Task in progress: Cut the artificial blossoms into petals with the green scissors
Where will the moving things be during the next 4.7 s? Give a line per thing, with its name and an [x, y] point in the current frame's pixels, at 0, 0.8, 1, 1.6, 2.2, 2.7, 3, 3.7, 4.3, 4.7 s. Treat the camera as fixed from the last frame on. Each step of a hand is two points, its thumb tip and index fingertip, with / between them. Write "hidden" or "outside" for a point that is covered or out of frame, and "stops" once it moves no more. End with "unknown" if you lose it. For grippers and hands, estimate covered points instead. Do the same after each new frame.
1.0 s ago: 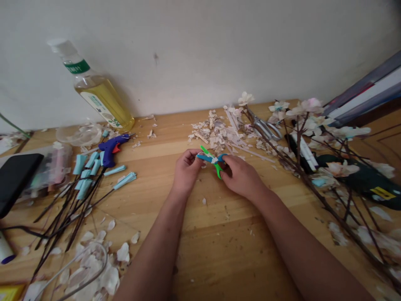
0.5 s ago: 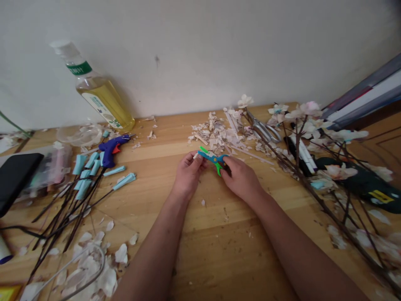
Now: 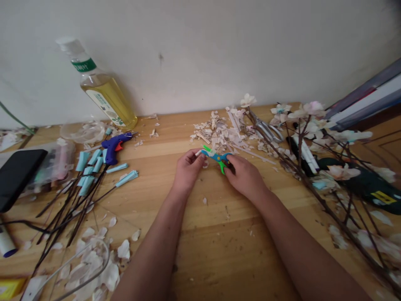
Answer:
green and blue scissors: [216, 157] [216, 160] [215, 160] [215, 159] [215, 159] [221, 157] [215, 161] [214, 161] [214, 160] [224, 155]
right hand: [226, 168]/[225, 167] [225, 169]/[224, 169] [224, 171]/[223, 169] [224, 171]/[222, 168] [223, 171]/[220, 168] [224, 166]/[222, 166] [221, 173]/[221, 169] [220, 174]/[221, 172] [221, 172]/[222, 171] [230, 164]/[225, 164]

